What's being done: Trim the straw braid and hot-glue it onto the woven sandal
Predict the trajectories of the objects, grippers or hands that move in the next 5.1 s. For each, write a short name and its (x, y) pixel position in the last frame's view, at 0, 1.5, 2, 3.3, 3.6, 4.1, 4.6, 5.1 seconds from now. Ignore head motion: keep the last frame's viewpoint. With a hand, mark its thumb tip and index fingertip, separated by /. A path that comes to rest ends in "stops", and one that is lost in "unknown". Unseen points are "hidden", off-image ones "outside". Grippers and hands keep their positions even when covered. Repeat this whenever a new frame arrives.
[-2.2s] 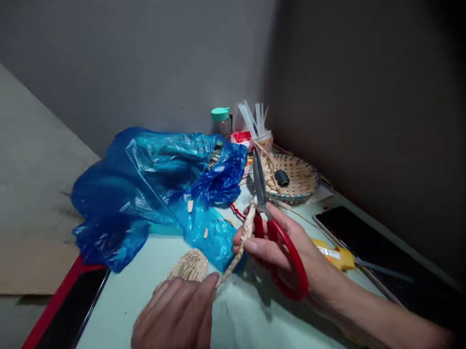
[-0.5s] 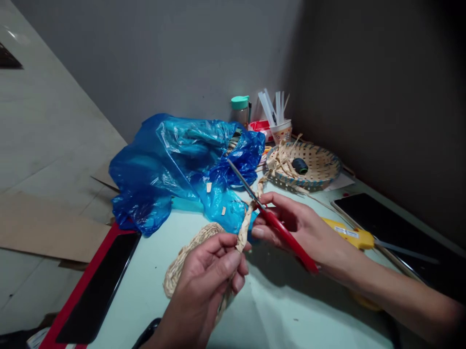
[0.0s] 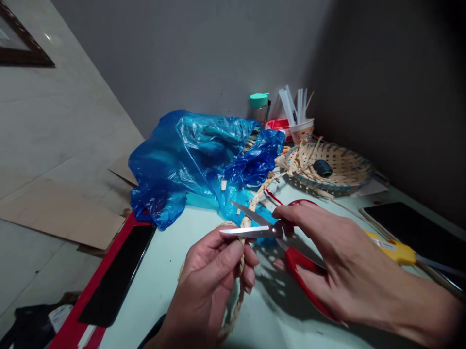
red-handled scissors: (285, 240) (293, 231) (293, 240) (315, 215) (285, 244) (287, 242) (286, 238) (297, 230)
straw braid: (244, 229) (242, 226) (237, 232) (252, 231) (237, 225) (240, 221) (240, 219) (234, 219)
left hand: (250, 237)/(247, 237) (242, 233)/(236, 224) (225, 239)/(237, 229) (268, 250)/(253, 257) (250, 240)/(242, 242) (253, 241)/(245, 241) (253, 238)/(244, 248) (234, 225)/(240, 233)
right hand: (290, 248)/(273, 224) (287, 234)/(280, 229) (298, 243)/(280, 231) (282, 219)/(287, 211) (292, 249)/(274, 231) (296, 240)/(282, 237) (278, 249)/(267, 222) (291, 231)/(281, 225)

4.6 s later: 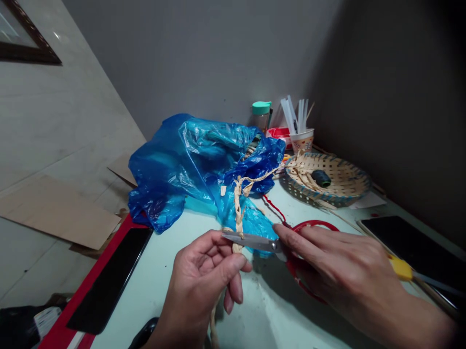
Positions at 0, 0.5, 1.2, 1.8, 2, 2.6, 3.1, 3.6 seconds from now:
red-handled scissors: (284, 248) (296, 241) (287, 249) (287, 246) (293, 243) (288, 245) (293, 244) (300, 234)
straw braid: (239, 228) (233, 228) (241, 230) (241, 240) stops
left hand: (252, 248)/(242, 257) (233, 234)/(239, 241) (251, 246)/(246, 243) (252, 248)/(249, 250) (250, 248)/(241, 228) (252, 250)/(244, 230) (256, 253)/(249, 236) (253, 251)/(244, 229)
right hand: (276, 259)/(266, 231) (289, 241)/(280, 235) (297, 253)/(273, 234) (301, 242)/(283, 233) (304, 244)/(284, 234) (303, 250)/(279, 231) (307, 246)/(288, 230) (297, 234)/(287, 229)

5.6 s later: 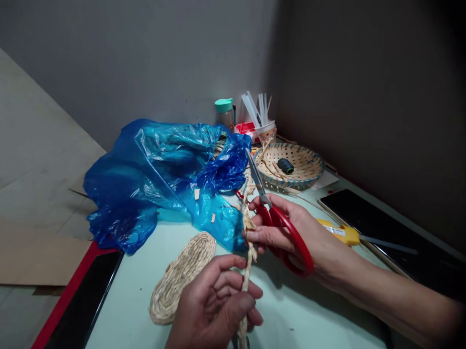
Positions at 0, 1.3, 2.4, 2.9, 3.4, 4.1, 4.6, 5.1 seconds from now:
red-handled scissors: (273, 215) (251, 241) (249, 241) (251, 242) (257, 240) (260, 230) (255, 246) (259, 235)
straw braid: (250, 247) (211, 252) (212, 251) (214, 249) (210, 248) (221, 244) (220, 250) (228, 250)
left hand: (265, 286)/(248, 267) (214, 254)/(218, 245) (217, 256)/(225, 252) (217, 257)/(223, 252) (212, 252)/(220, 241) (225, 250)/(226, 261) (232, 259)/(223, 258) (239, 264)/(230, 267)
right hand: (244, 241)/(253, 214) (257, 243)/(238, 219) (261, 237)/(242, 222) (261, 237)/(246, 232) (265, 238)/(248, 237) (234, 244)/(242, 237) (224, 275)/(234, 241) (235, 233)/(244, 232)

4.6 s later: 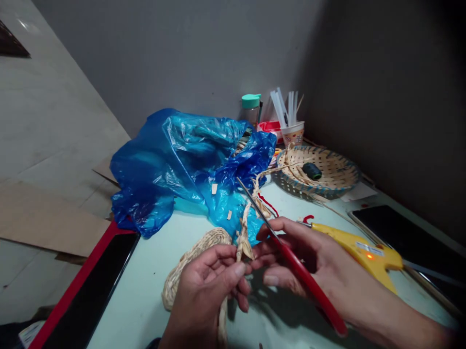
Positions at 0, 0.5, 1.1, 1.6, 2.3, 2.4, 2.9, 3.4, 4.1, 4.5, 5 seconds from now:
red-handled scissors: (285, 250) (290, 239) (267, 249) (273, 244) (277, 246) (277, 246) (277, 246) (277, 248) (289, 243) (288, 246) (285, 233)
straw braid: (242, 248) (251, 250) (229, 237) (237, 240) (237, 244) (237, 245) (236, 244) (240, 250) (246, 251) (246, 250) (253, 256)
left hand: (256, 260)/(242, 257) (262, 266)/(250, 268) (237, 248)/(237, 236) (245, 252)/(246, 281) (247, 252)/(238, 266) (247, 254)/(236, 265) (243, 256)/(233, 267) (247, 258)/(234, 273) (254, 260)/(248, 258) (253, 254)/(248, 244) (263, 257)/(261, 267)
right hand: (252, 275)/(257, 242) (264, 234)/(268, 233) (274, 269)/(259, 241) (279, 254)/(263, 228) (293, 245)/(273, 241) (290, 245)/(277, 247) (280, 244)/(272, 236) (292, 242)/(279, 248) (268, 250)/(272, 257) (267, 250)/(260, 242) (276, 245)/(267, 238)

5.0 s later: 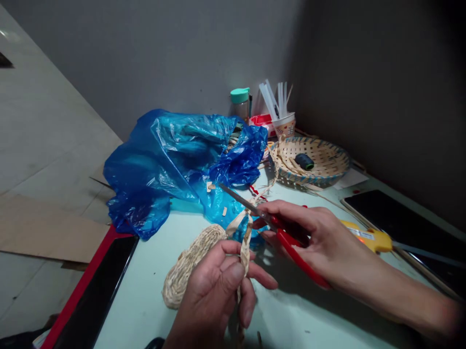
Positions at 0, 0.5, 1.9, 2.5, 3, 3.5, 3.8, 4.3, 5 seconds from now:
red-handled scissors: (277, 225) (276, 238) (271, 237) (270, 238) (281, 219) (270, 237) (270, 240) (287, 217) (284, 232)
straw braid: (245, 249) (231, 247) (220, 237) (221, 240) (226, 237) (230, 232) (231, 232) (232, 241) (246, 246)
left hand: (253, 249)/(254, 259) (239, 247)/(236, 238) (231, 243)/(227, 229) (230, 244)/(235, 259) (229, 243)/(229, 237) (230, 242)/(237, 250) (235, 245)/(238, 260) (237, 247)/(235, 243) (250, 258)/(242, 251)
right hand: (268, 237)/(260, 231) (284, 239)/(270, 240) (281, 239)/(273, 239) (281, 232)/(270, 230) (286, 223)/(270, 219) (277, 245)/(258, 228) (279, 240)/(267, 238) (272, 220)/(274, 225) (253, 247)/(255, 234)

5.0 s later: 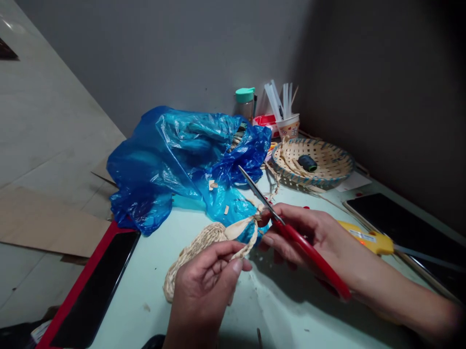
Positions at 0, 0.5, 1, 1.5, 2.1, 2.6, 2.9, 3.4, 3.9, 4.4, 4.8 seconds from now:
red-handled scissors: (287, 231) (288, 226) (295, 212) (287, 228) (267, 244) (270, 232) (278, 224) (280, 228) (271, 239) (271, 238) (281, 224)
straw braid: (249, 244) (255, 245) (263, 242) (261, 251) (232, 246) (234, 239) (219, 235) (216, 238) (233, 243) (232, 243) (228, 238)
left hand: (253, 255)/(244, 249) (248, 258)/(246, 261) (273, 301)/(291, 278) (268, 264)/(255, 245) (236, 248)/(232, 242) (234, 244)/(237, 240) (227, 238)/(227, 227) (223, 238)/(222, 227) (237, 247)/(233, 242) (238, 241)/(239, 237) (231, 239)/(235, 232)
right hand: (256, 245)/(258, 232) (254, 248)/(258, 231) (263, 233)/(267, 216) (257, 266)/(255, 228) (277, 250)/(263, 241) (277, 234)/(263, 223) (284, 227)/(279, 225) (288, 228)/(275, 222) (279, 231)/(263, 222) (289, 229)/(271, 229) (286, 227)/(271, 219)

